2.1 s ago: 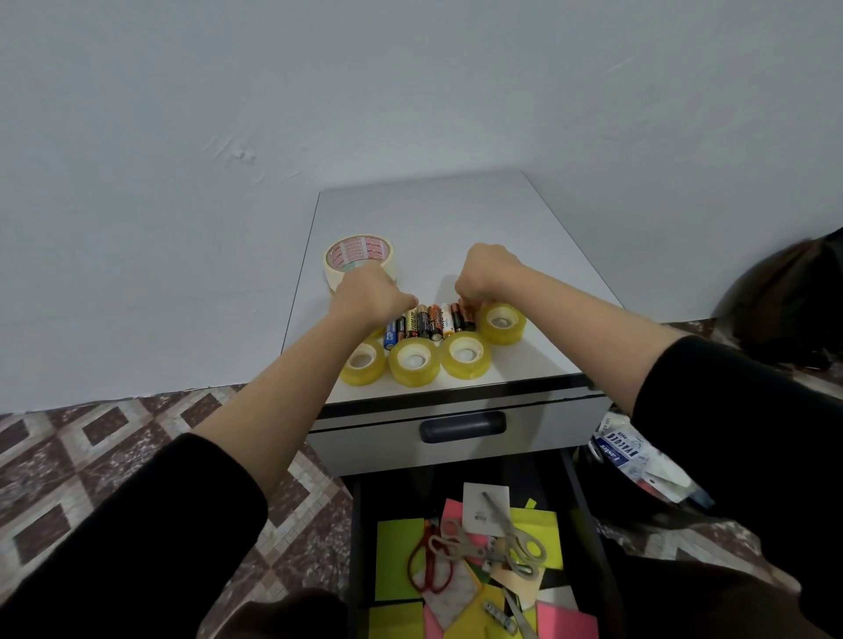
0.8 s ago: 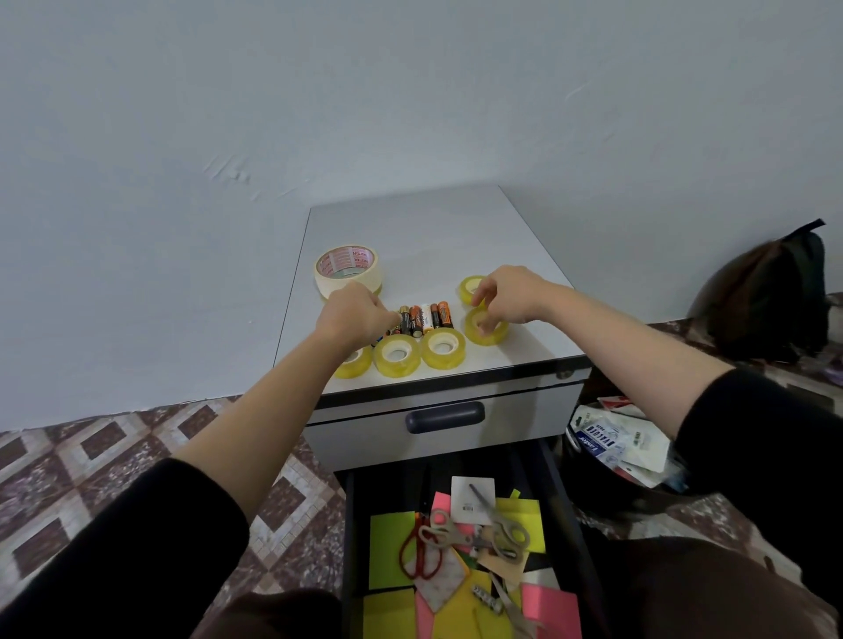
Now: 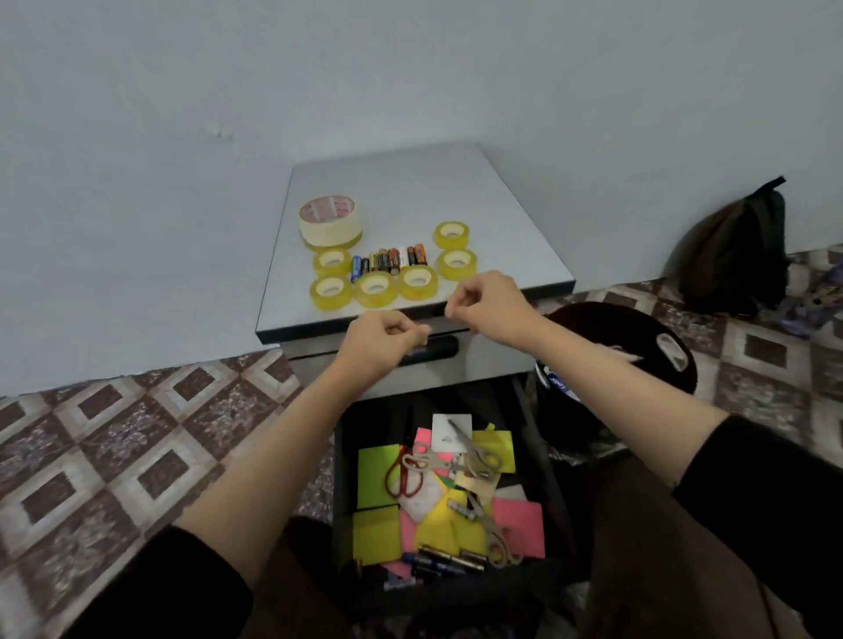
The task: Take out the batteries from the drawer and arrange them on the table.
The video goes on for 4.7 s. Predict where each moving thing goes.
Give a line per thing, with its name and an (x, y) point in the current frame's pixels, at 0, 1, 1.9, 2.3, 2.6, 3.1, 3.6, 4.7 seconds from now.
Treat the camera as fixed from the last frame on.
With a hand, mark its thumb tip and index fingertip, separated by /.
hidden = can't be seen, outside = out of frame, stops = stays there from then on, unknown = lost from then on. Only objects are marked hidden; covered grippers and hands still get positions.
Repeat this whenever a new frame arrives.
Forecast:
white battery: (460, 509) (460, 509) (460, 509) (460, 509) (460, 509) (464, 519) (443, 489) (446, 353)
white battery: hidden hidden (454, 466) (455, 469) (457, 473) (471, 466) (472, 466) (476, 339)
left hand: (429, 327)/(423, 344) (406, 504)/(406, 514) (456, 465)/(448, 467) (452, 474)/(441, 475) (442, 476)/(449, 480) (456, 513)/(458, 506) (448, 503)/(444, 506) (452, 357)/(445, 334)
right hand: (452, 311)/(450, 316) (464, 499)/(466, 489) (483, 477)/(481, 473) (475, 476)/(477, 469) (462, 467)/(473, 479) (474, 473)/(479, 469) (466, 468)/(476, 476) (469, 340)/(470, 338)

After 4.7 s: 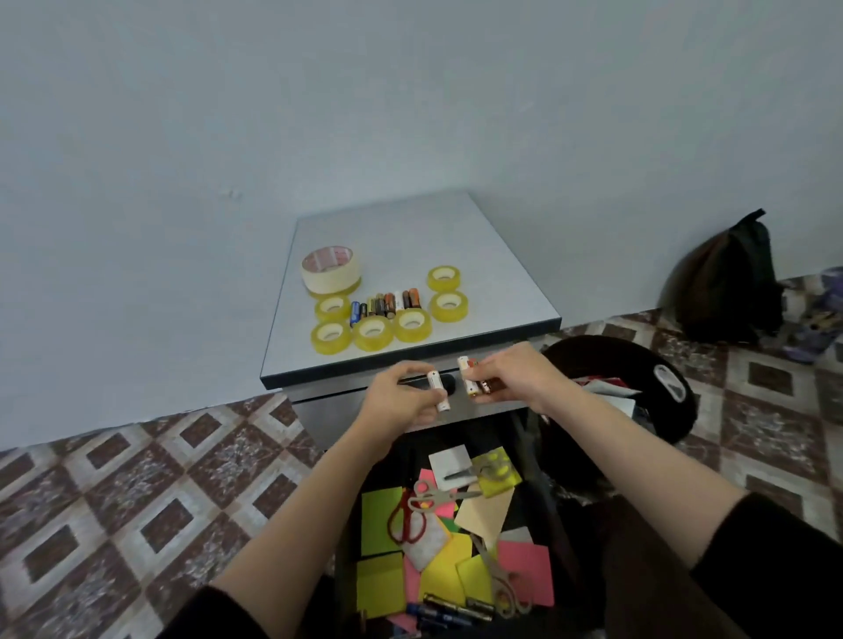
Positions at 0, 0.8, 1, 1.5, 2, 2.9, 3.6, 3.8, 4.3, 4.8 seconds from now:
white battery: (437, 390) (418, 274) (422, 291) (425, 302) stops
white battery: (468, 375) (453, 295) (452, 295) (451, 293) (450, 292) (361, 293) (362, 303) stops
left hand: (445, 394)/(438, 371) (422, 270)/(416, 266) (428, 277)/(419, 275) (429, 287)/(417, 289) (396, 267)/(399, 273) (313, 318)/(309, 310) (311, 318)/(310, 313) (310, 327)/(316, 324) (374, 438)/(373, 443) (411, 524)/(409, 530)
right hand: (460, 376)/(463, 374) (448, 295)/(445, 283) (446, 294)/(445, 283) (444, 294)/(443, 284) (442, 294)/(441, 281) (360, 296)/(366, 294) (363, 283)/(375, 288) (384, 279)/(386, 287) (431, 419)/(433, 426) (472, 514)/(467, 520)

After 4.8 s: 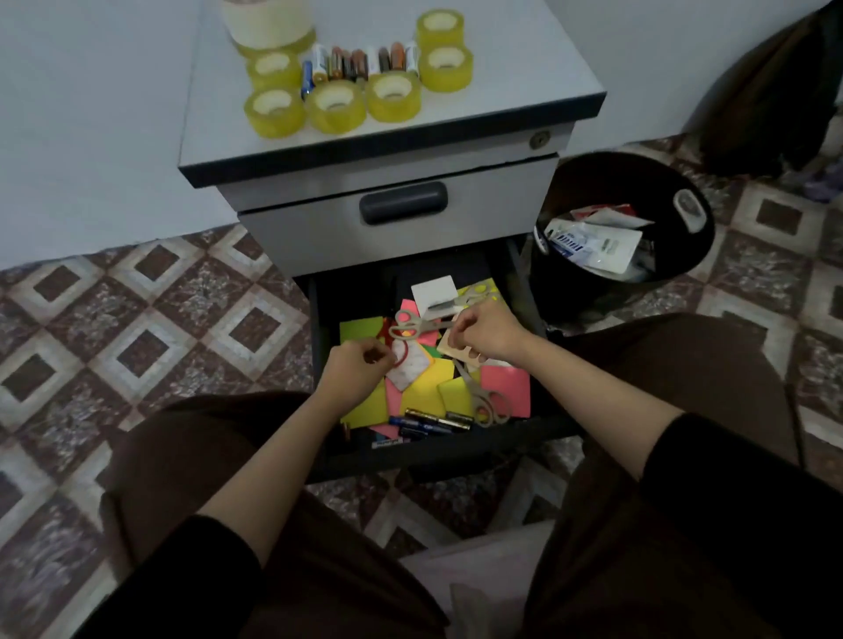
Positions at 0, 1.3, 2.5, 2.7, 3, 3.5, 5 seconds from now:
beige-handled scissors: (479, 397) (484, 368) (476, 359) stops
black and gold battery: (421, 415) (421, 415) (421, 415) (430, 417) (425, 417) (421, 415) (390, 311)
blue battery: hidden (486, 427) hidden hidden hidden hidden (442, 322)
left hand: (393, 352)/(391, 357) (425, 394)/(425, 391) (436, 397)/(440, 397) (430, 413)/(435, 409) (418, 422)/(426, 413) (418, 422)/(420, 410) (394, 316)/(391, 307)
right hand: (459, 343)/(453, 348) (505, 380)/(504, 376) (488, 407)/(487, 410) (485, 412)/(483, 409) (480, 414)/(479, 406) (479, 418)/(480, 416) (437, 320)/(433, 314)

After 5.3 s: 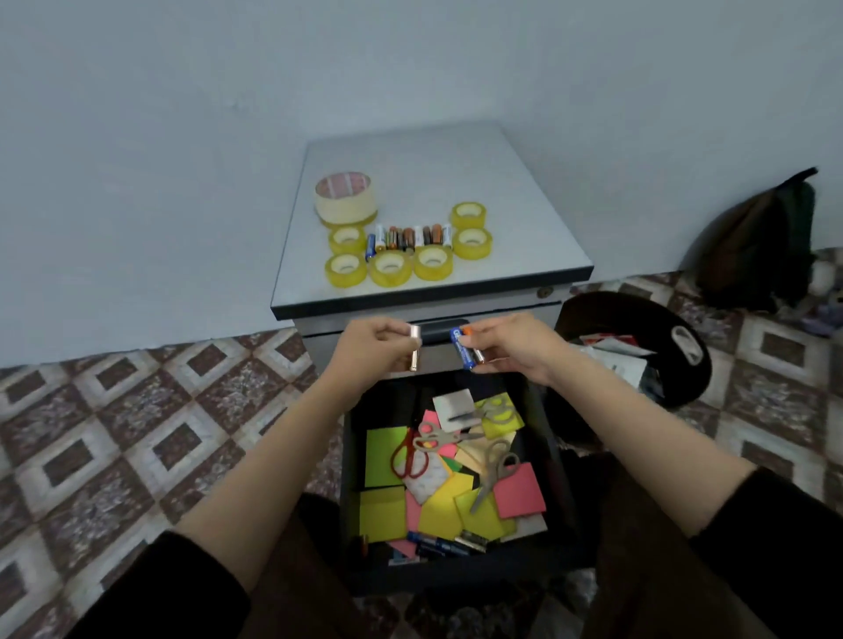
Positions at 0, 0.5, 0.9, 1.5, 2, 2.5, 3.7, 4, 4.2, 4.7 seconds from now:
black and gold battery: (415, 348) (400, 230) stops
blue battery: (462, 348) (445, 219) (419, 230) (412, 230) stops
left hand: (417, 343)/(416, 336) (405, 218)/(402, 208) (406, 221)/(405, 219) (395, 221)/(392, 218) (393, 224)/(396, 226) (433, 380)/(437, 390) (385, 513)/(380, 515) (384, 507)/(384, 507) (391, 530)/(389, 532) (389, 547)/(404, 544)
right hand: (458, 343)/(452, 334) (441, 217)/(436, 209) (413, 221)/(418, 221) (422, 218)/(428, 213) (450, 218)/(444, 222) (453, 373)/(458, 380) (462, 519)/(461, 519) (461, 517)/(458, 519) (466, 519)/(468, 522) (476, 518)/(475, 523)

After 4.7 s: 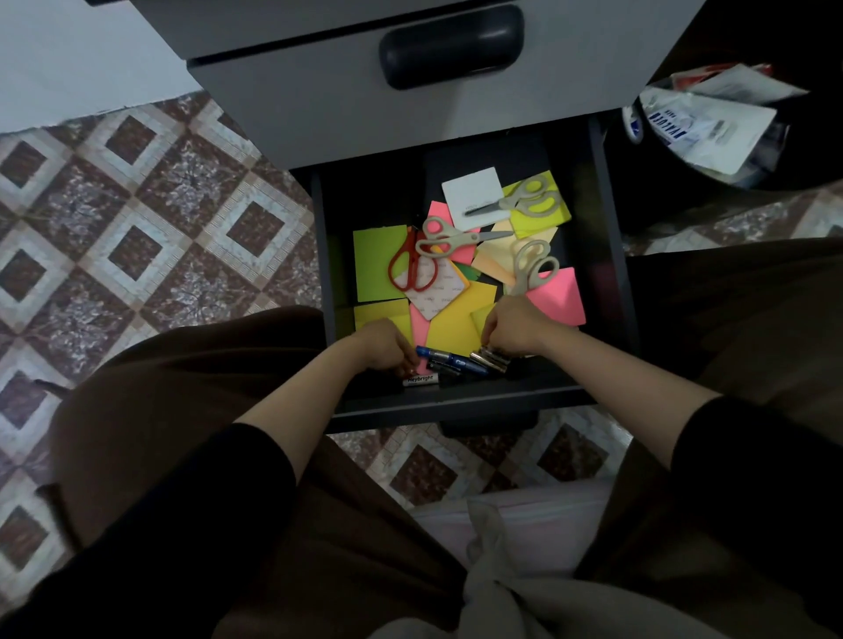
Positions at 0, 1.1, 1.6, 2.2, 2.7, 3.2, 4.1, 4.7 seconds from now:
bunch of white and orange batteries: (419, 379) (419, 379) (426, 376) (420, 375) (414, 362) (399, 314) outside outside
pair of black and gold batteries: (490, 360) (468, 357) (477, 364) (483, 354) (489, 344) (504, 298) outside outside
left hand: (395, 370)/(412, 364) (421, 364)/(417, 363) (426, 373)/(422, 364) (420, 378)/(416, 369) (412, 371)/(403, 368) (401, 303)/(388, 317) outside outside
right hand: (497, 336)/(494, 338) (453, 359)/(489, 353) (464, 368)/(484, 353) (475, 355)/(485, 349) (472, 348)/(488, 342) (488, 303)/(479, 297) outside outside

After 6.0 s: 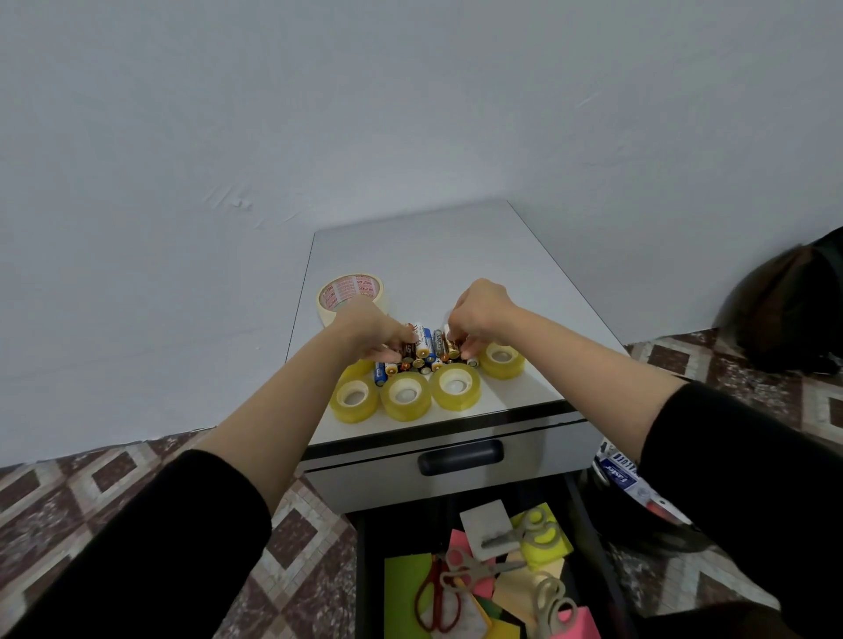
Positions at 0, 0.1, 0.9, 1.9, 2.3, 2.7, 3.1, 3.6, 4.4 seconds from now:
pair of blue and black batteries: outside outside outside outside outside outside outside outside (412, 406)
blue battery: outside outside outside outside outside outside outside (526, 629) (485, 382)
left hand: (417, 336)/(398, 339) (414, 337)/(396, 338) (463, 486)/(473, 505) outside outside outside outside outside (426, 387)/(408, 396)
right hand: (451, 334)/(454, 331) (454, 337)/(457, 333) (488, 464)/(513, 517) outside outside outside outside (527, 632)/(527, 632) (482, 379)/(482, 364)

